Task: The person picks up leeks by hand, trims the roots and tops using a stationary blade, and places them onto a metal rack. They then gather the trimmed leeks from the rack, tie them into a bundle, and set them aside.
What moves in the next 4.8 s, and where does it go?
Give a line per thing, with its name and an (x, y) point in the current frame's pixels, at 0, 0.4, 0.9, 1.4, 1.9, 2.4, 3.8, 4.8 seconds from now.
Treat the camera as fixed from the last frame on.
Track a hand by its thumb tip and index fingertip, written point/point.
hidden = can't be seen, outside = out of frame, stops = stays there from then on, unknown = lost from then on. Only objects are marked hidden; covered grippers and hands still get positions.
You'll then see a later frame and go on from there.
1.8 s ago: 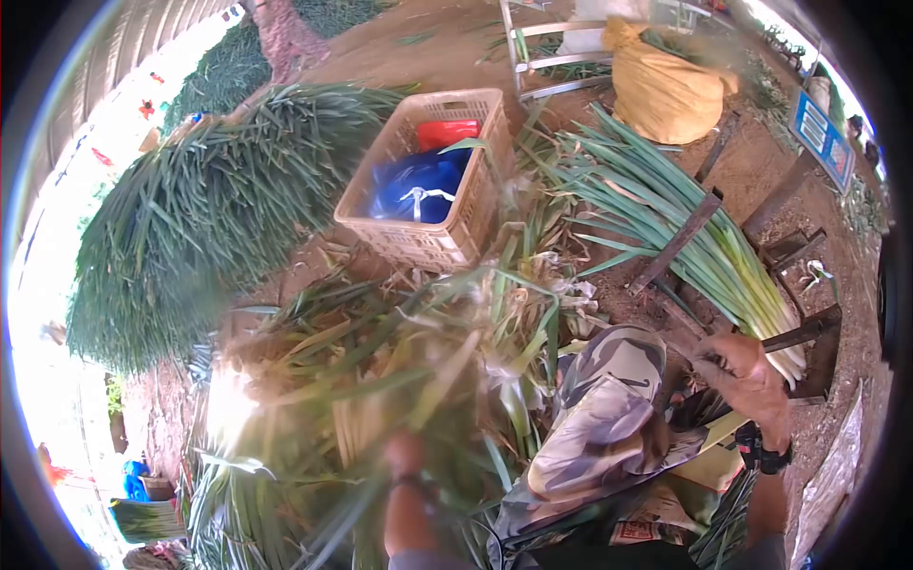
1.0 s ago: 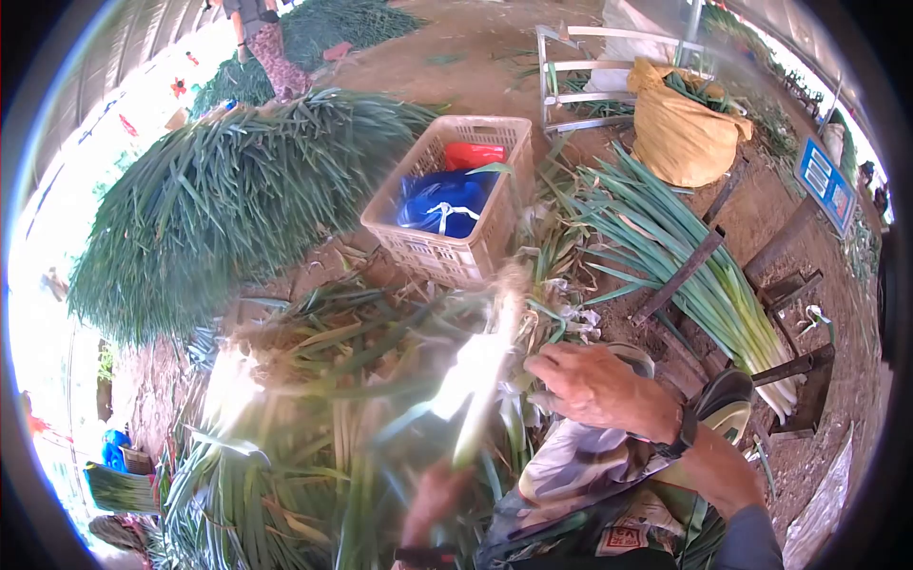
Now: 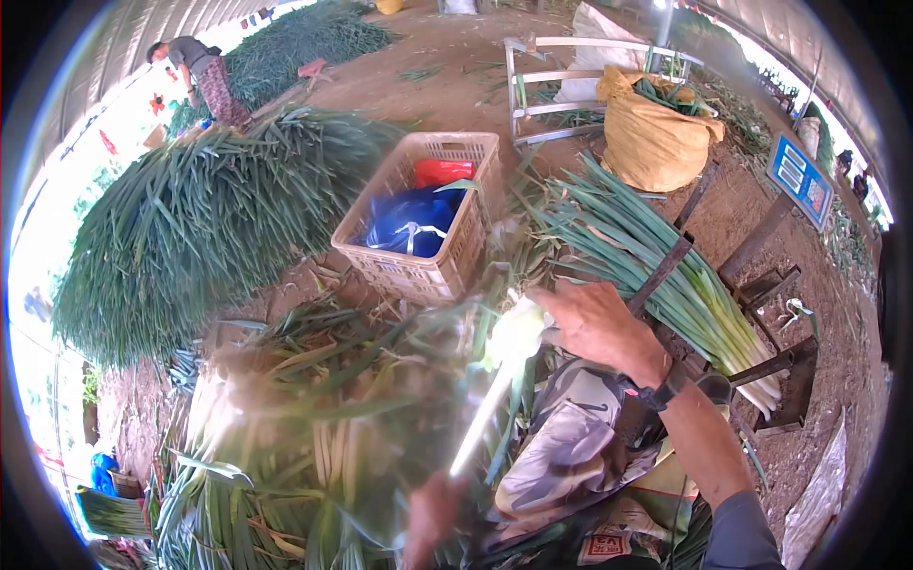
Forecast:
leek: (481, 420) (478, 443) (452, 453) (447, 433) (450, 437) (343, 458) (420, 368) (401, 386)
leek: hidden hidden hidden hidden hidden hidden (464, 367) (440, 394)
left hand: (461, 483)/(451, 480) (474, 484)/(461, 488) (432, 521)/(421, 511) (440, 498)/(441, 501) (431, 513)/(436, 515) (353, 503)/(343, 503) (441, 450)/(424, 437) (418, 473)/(392, 460)
right hand: (552, 337)/(539, 294) (507, 389)/(495, 341) (545, 268)/(541, 245) (466, 371)/(480, 357) (509, 323)/(503, 316) (546, 315)/(535, 301) (521, 346)/(521, 296) (589, 316)/(589, 282)

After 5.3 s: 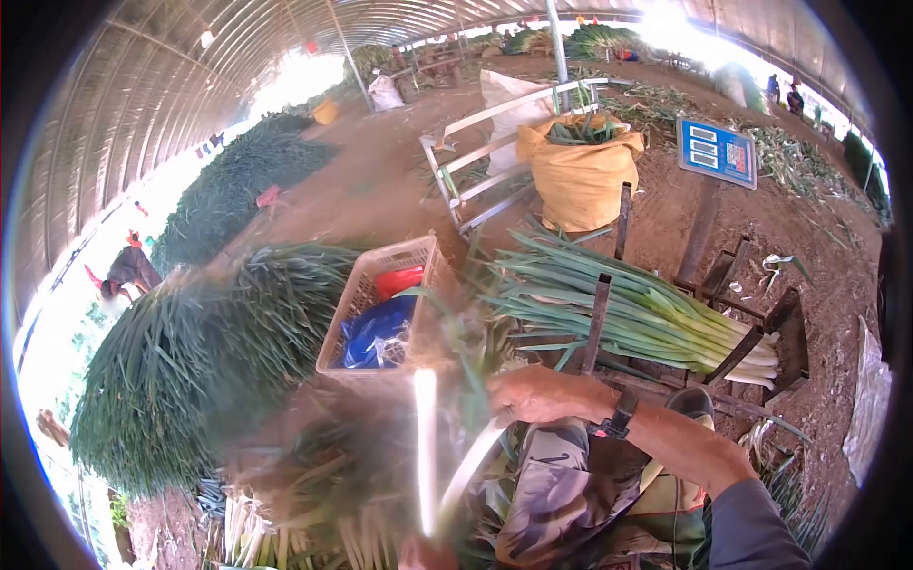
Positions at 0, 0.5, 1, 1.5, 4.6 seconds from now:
leek: (427, 477) (401, 450) (367, 411) (483, 357) (707, 263)
leek: (459, 482) (435, 452) (406, 415) (533, 369) (709, 280)

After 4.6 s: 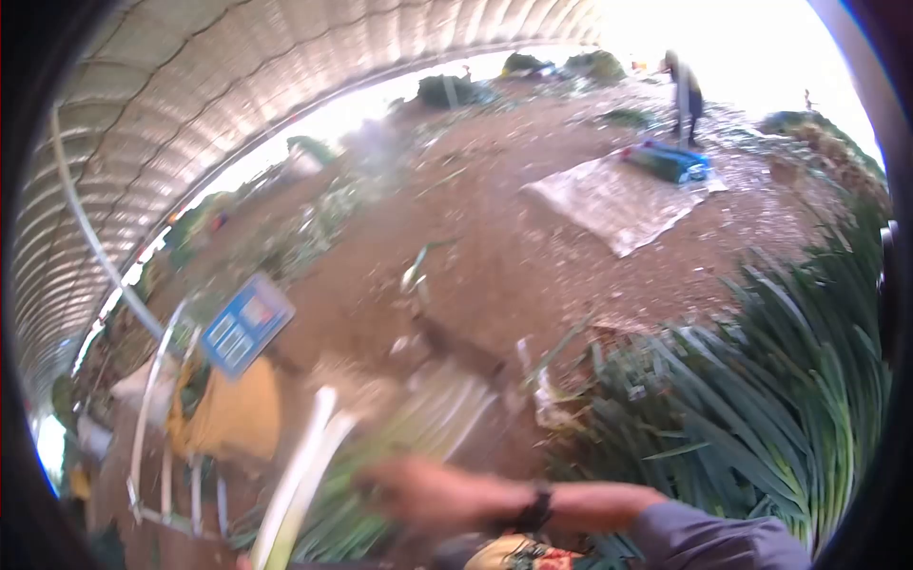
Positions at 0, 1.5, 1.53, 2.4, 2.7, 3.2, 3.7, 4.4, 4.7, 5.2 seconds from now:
leek: (282, 499) (372, 409) (373, 409) (372, 414) hidden hidden hidden hidden hidden hidden
leek: (300, 506) (379, 412) (379, 413) (377, 420) hidden hidden hidden hidden hidden hidden
left hand: outside/(242, 543) (368, 433)/(360, 415) (368, 433)/(360, 415) (362, 434)/(352, 419) (358, 438)/(350, 424) (343, 449)/(333, 431) outside outside unknown
right hand: (371, 495)/(360, 472) (429, 366)/(424, 361) (430, 366)/(425, 362) (431, 371)/(430, 369) (428, 369)/(427, 364) (383, 386)/(392, 386) outside outside outside outside

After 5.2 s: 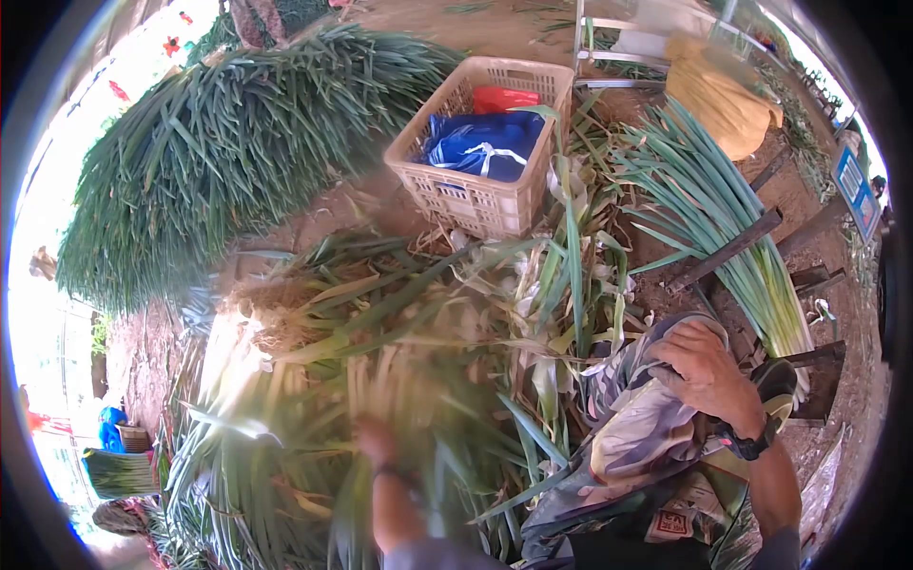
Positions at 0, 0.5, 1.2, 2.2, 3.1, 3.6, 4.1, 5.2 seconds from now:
bunch of leeks: (379, 416) (379, 416) (374, 415) (382, 406) (372, 420) (449, 400) (549, 366) (569, 359)
left hand: (383, 429)/(366, 419) (394, 432)/(379, 424) (378, 430)/(367, 422) (392, 427)/(368, 416) (403, 464)/(383, 443) unknown

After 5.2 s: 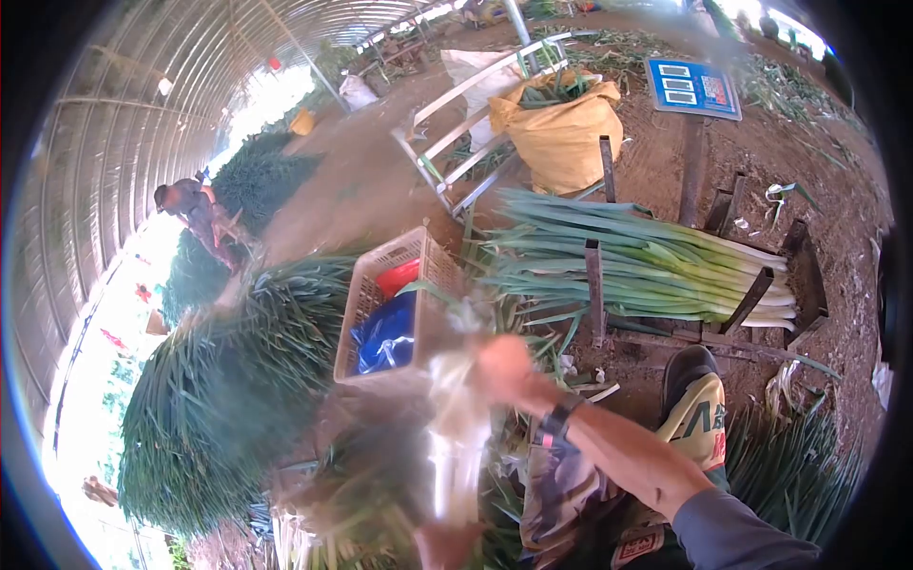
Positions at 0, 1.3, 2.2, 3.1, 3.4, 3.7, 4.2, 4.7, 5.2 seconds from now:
bunch of leeks: (456, 477) (385, 496) (400, 516) (454, 451) (475, 447) (482, 449) (471, 447) (428, 438) (445, 427)
left hand: (471, 526)/(460, 517) (391, 539)/(412, 529) (416, 555)/(415, 546) (478, 476)/(447, 471) (499, 472)/(469, 475) (495, 476)/(478, 475) (487, 478)/(462, 470) (457, 475)/(446, 457) (466, 473)/(458, 453)
right hand: (479, 361)/(473, 344) (499, 379)/(476, 365) (490, 286)/(488, 290) (462, 420)/(446, 374) (480, 426)/(462, 395) (480, 427)/(480, 407) (520, 275)/(518, 269) (423, 420)/(417, 393) (459, 393)/(444, 390)

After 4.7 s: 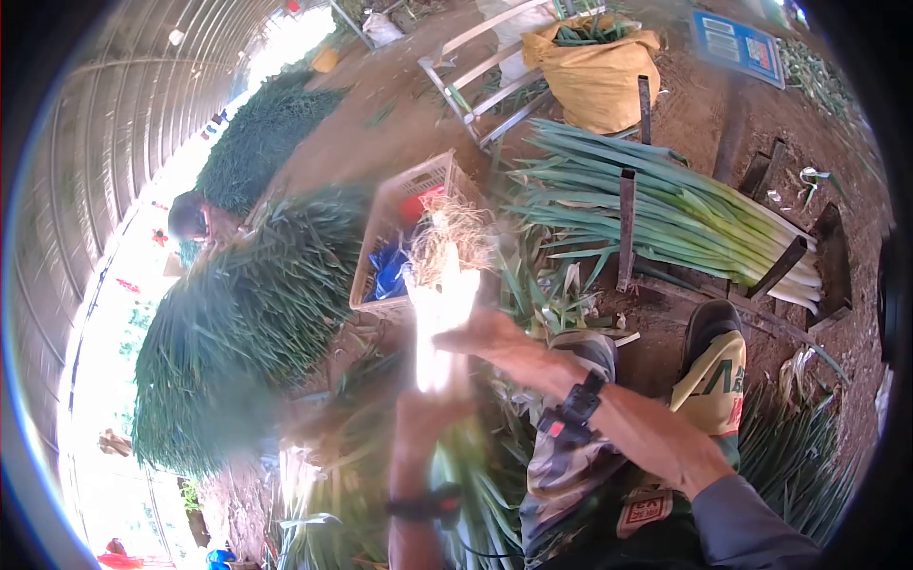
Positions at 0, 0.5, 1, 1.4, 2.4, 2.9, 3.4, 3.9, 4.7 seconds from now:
bunch of leeks: (442, 363) (460, 353) (473, 353) (490, 346) (502, 342) (420, 332) (236, 329) (317, 9) (778, 212)
left hand: (469, 408)/(460, 387) (479, 405)/(472, 383) (480, 406)/(474, 395) (484, 369)/(482, 361) (533, 388)/(477, 333) (452, 369)/(418, 347) (243, 296)/(220, 283) (324, 40)/outside (775, 206)/(781, 196)
right hand: (439, 340)/(434, 312) (480, 313)/(463, 311) (505, 275)/(494, 275) (487, 302)/(485, 284) (492, 286)/(493, 273) (442, 305)/(445, 246) (524, 376)/(512, 343) (796, 312)/(789, 282) (830, 317)/(832, 308)

